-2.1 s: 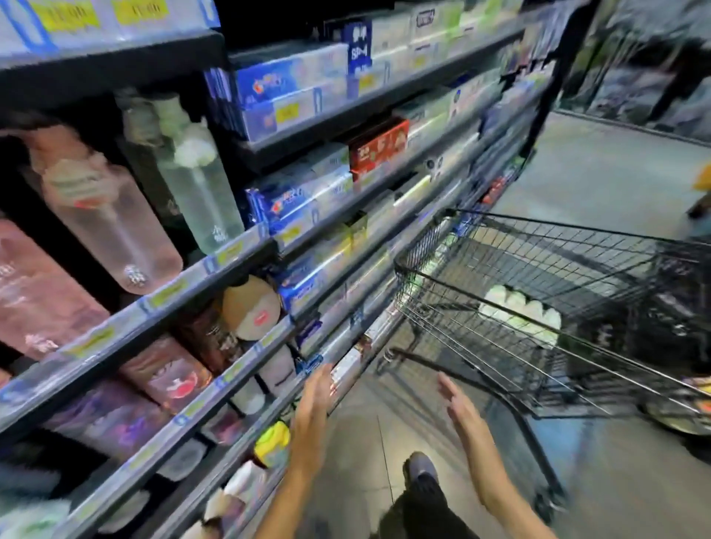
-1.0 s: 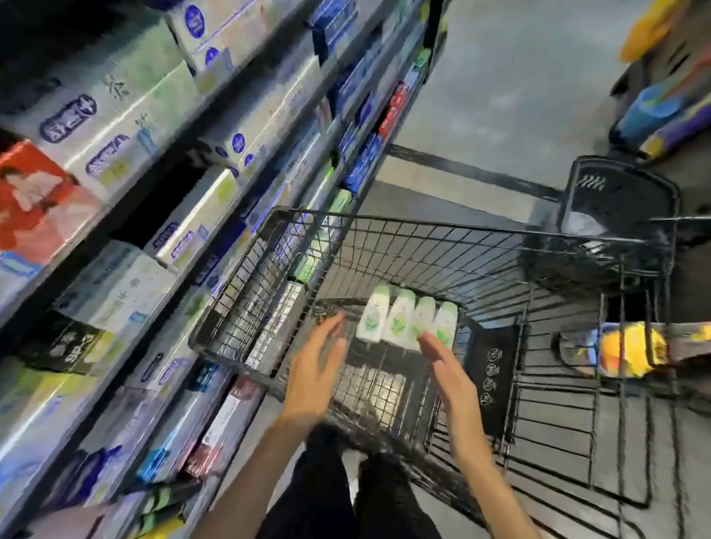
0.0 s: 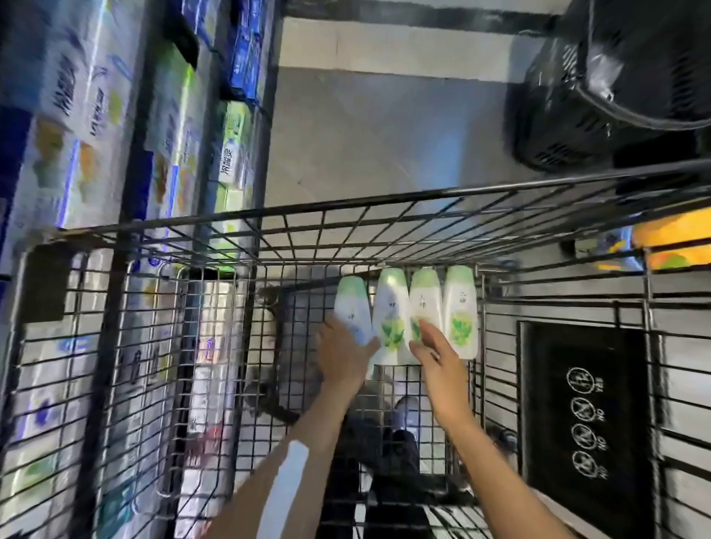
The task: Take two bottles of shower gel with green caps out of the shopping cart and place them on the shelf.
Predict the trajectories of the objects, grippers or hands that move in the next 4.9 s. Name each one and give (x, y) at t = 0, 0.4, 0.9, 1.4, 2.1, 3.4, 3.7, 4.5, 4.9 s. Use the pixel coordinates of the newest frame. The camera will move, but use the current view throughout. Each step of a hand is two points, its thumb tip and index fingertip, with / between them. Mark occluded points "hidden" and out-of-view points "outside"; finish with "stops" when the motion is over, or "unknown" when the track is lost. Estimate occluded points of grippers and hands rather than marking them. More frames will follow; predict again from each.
white shower gel bottle with green cap and blue-green label: (353, 316) (314, 340) (302, 331) (282, 332) hidden hidden hidden hidden hidden
white shower gel bottle with green cap: (390, 316) (391, 313) (377, 316) (368, 335) hidden hidden hidden hidden hidden
left hand: (379, 337)/(341, 323) (341, 341)/(316, 340) (320, 338)/(310, 323) (291, 340)/(283, 314) unknown
right hand: (410, 342)/(416, 317) (384, 334)/(399, 331) (351, 330)/(391, 324) (335, 359)/(363, 316) unknown

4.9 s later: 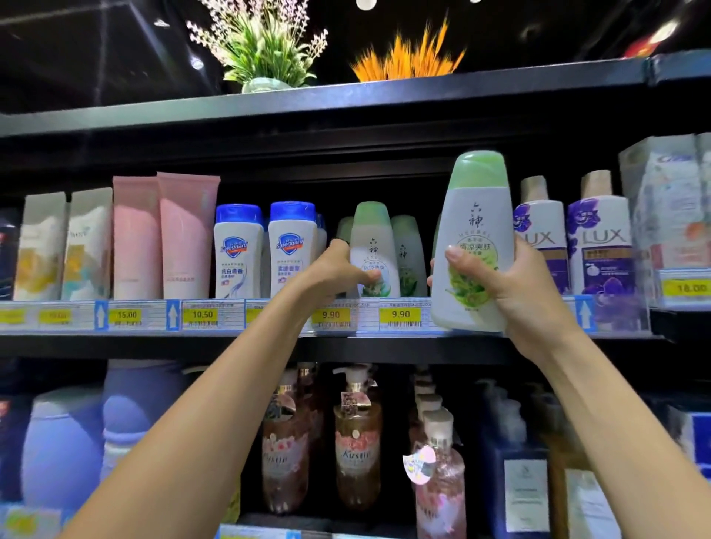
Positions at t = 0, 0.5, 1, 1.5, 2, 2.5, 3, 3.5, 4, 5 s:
white shower gel bottle with green cap and blue-green label: (373, 251) (365, 252) (360, 251) (360, 252) (361, 247) (356, 254) stops
white shower gel bottle with green cap: (474, 241) (477, 241) (480, 251) (471, 269) (481, 265) (481, 195) (424, 248) (424, 249) (412, 252) (406, 267)
left hand: (379, 273)/(356, 267) (373, 266)/(347, 259) (388, 275)/(341, 252) (375, 269)/(335, 245) (374, 248)/(357, 217) (404, 342)/(411, 330) (401, 342)/(409, 329) (400, 340)/(409, 328) (400, 340)/(409, 327) (377, 371)/(387, 352)
right hand: (448, 255)/(452, 237) (451, 253)/(455, 237) (455, 265)/(454, 247) (448, 283)/(449, 261) (461, 275)/(457, 254) (460, 196)/(470, 184) (404, 265)/(417, 262) (424, 282)/(429, 270) (412, 280)/(427, 268) (476, 263)/(472, 251)

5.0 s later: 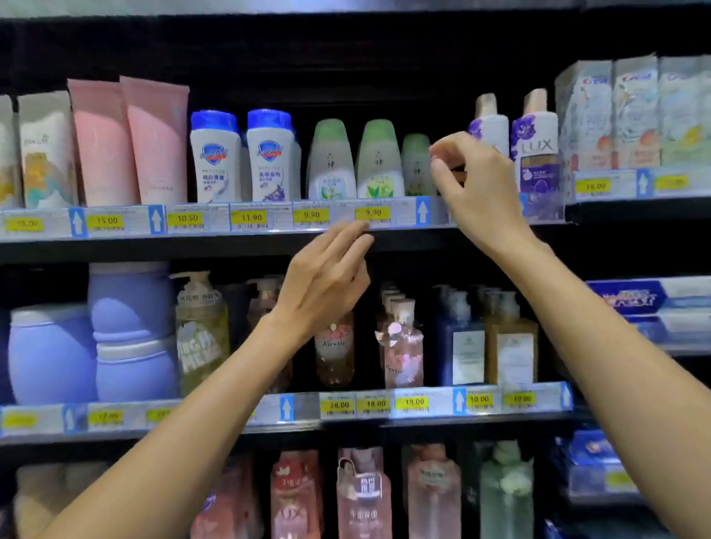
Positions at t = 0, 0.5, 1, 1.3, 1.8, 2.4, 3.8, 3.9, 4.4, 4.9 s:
left hand: (354, 256)/(362, 242) outside outside outside unknown
right hand: (437, 156)/(433, 149) outside unknown

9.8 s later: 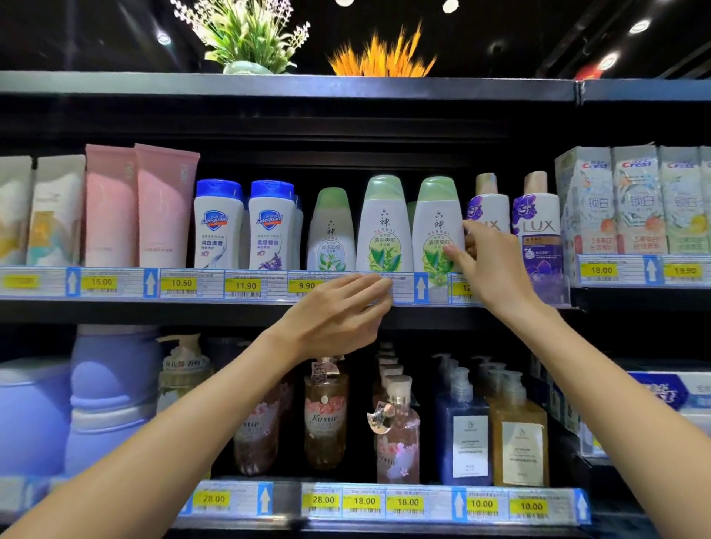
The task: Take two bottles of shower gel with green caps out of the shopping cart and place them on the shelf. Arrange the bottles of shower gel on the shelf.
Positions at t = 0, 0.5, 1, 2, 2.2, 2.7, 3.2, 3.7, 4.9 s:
left hand: (376, 305)/(381, 298) (331, 238)/(320, 216) (338, 245)/(311, 219) (324, 236)/(320, 217) (325, 236)/(321, 216) (325, 242)/(316, 219) (325, 244)/(318, 220) (311, 249)/(310, 229) (224, 248)/(221, 240)
right hand: (442, 241)/(451, 230) (413, 299)/(405, 276) (401, 318)/(391, 295) (401, 319)/(388, 296) (402, 319)/(387, 296) (401, 322)/(390, 297) (399, 322)/(391, 300) (397, 316)/(391, 290) (260, 247)/(278, 248)

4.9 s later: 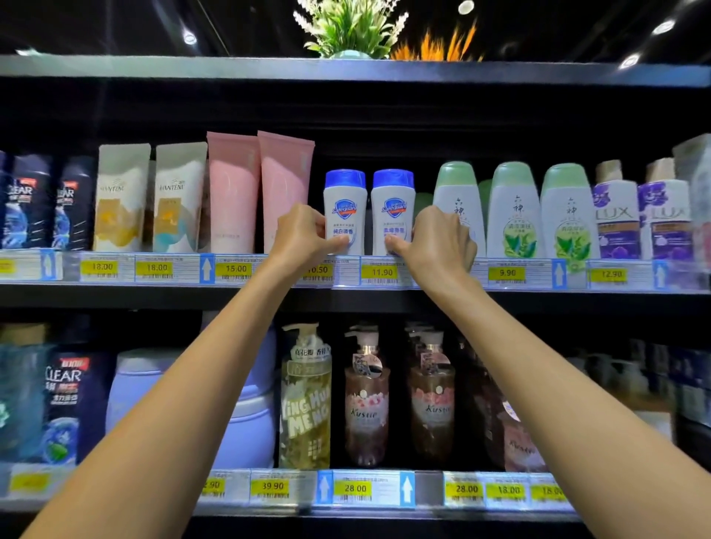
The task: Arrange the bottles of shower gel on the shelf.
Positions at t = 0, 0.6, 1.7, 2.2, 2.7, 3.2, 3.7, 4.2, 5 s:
white Safeguard bottle with blue cap: (344, 213) (347, 213) (369, 215) (369, 215) (369, 215) (369, 215) hidden hidden hidden
white Safeguard bottle with blue cap and lavender label: (392, 212) (391, 212) (349, 220) stops
white and purple LUX bottle: (614, 216) (614, 216) (618, 206) (621, 207) (623, 208) (641, 237) stops
white and purple LUX bottle: (665, 216) (665, 216) (662, 220) (657, 219) (649, 220) (699, 241) stops
amber pump bottle: (642, 413) (642, 413) (642, 413) (642, 413) (642, 413) (642, 413) (636, 420) (631, 424) (641, 426)
left hand: (351, 236)/(340, 228) (350, 235)/(339, 226) (621, 228)/(601, 193) (636, 228)/(606, 209) (639, 228)/(612, 212) (651, 335)/(647, 326) (596, 416)/(589, 416) (568, 405)/(572, 415) (581, 403)/(564, 397)
right hand: (387, 234)/(409, 234) (391, 231)/(417, 241) (659, 224)/(686, 219) (653, 225)/(676, 222) (653, 225)/(673, 222) outside (650, 428)/(666, 385) (655, 417)/(651, 408) (667, 411)/(658, 385)

